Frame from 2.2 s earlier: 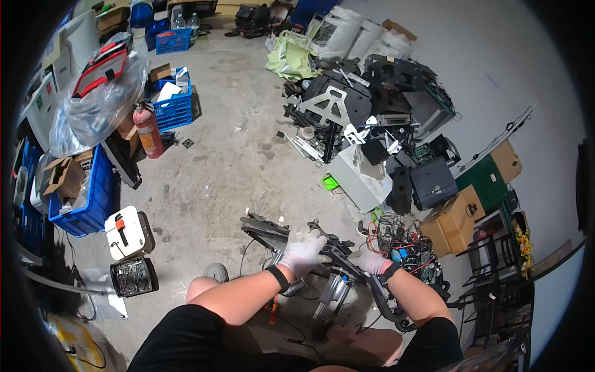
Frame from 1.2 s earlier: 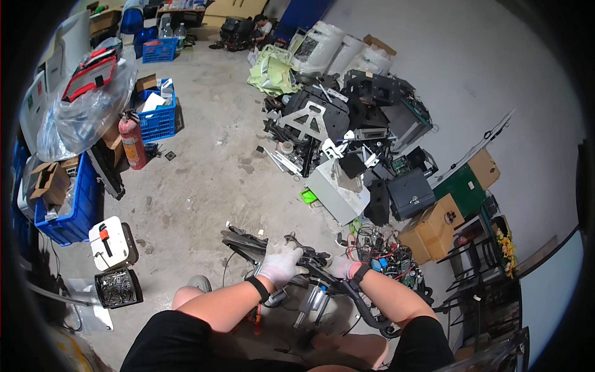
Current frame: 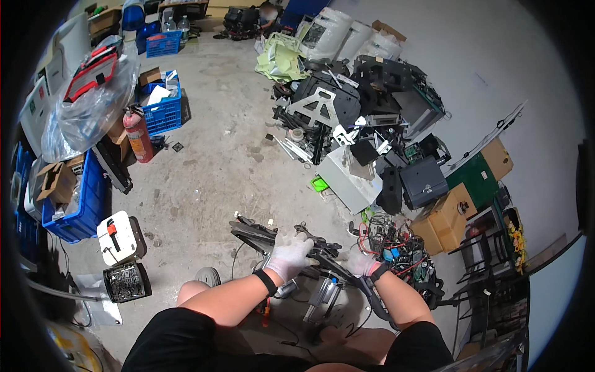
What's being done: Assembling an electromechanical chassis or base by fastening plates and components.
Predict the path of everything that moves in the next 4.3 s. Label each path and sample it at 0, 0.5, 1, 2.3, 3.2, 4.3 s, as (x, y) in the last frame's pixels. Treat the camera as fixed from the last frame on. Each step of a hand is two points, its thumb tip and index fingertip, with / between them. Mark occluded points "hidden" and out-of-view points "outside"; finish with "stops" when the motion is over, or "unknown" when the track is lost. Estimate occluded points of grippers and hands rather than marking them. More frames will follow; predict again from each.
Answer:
black metal chassis assembly with motors: (314, 258) (313, 261) (310, 255) (303, 254) stops
left hand: (317, 263)/(309, 248) (313, 266)/(307, 252) (314, 258)/(310, 244) (333, 289)/(326, 299) (331, 291)/(322, 295) (335, 293)/(320, 295)
right hand: (340, 265)/(332, 261) (344, 265)/(343, 262) (349, 264)/(349, 265) (344, 263)/(336, 260) (346, 263)/(338, 259) (348, 268)/(340, 263)

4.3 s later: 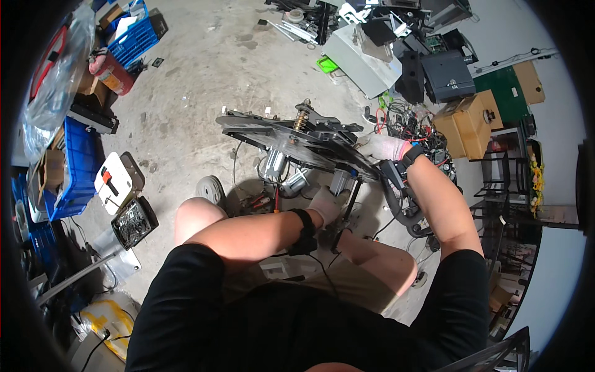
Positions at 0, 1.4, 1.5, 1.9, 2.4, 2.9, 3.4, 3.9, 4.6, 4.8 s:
black metal chassis assembly with motors: (305, 146) (304, 141) (302, 140) (304, 138) (304, 136) (298, 138) (298, 148) (284, 164) (268, 172) (268, 170)
copper-colored hex key: hidden hidden hidden hidden hidden hidden hidden (361, 163) (332, 160) (330, 158)
left hand: (348, 193)/(332, 194) (334, 194)/(322, 191) (332, 194)/(320, 190) (337, 192)/(322, 193) (336, 191)/(322, 190) (338, 194)/(321, 194) (310, 208)/(301, 203) (290, 216)/(284, 218) (287, 228)/(279, 229) (287, 226)/(279, 226)
right hand: (363, 163)/(353, 155) (363, 160)/(360, 158) (362, 161)/(360, 159) (361, 160)/(357, 160) (359, 157)/(356, 158) (364, 156)/(362, 153) (360, 165)/(363, 159) (370, 163)/(367, 165) (344, 151)/(342, 153) (340, 145)/(339, 154)

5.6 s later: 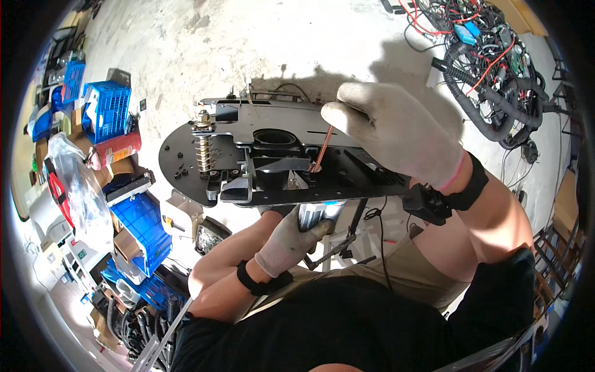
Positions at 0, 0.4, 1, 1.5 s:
copper-colored hex key: (326, 142) (341, 149) (330, 154) (337, 148)
right hand: (328, 114)/(353, 120) (371, 120)/(368, 115) (346, 129)/(344, 121) (336, 116)/(356, 108)

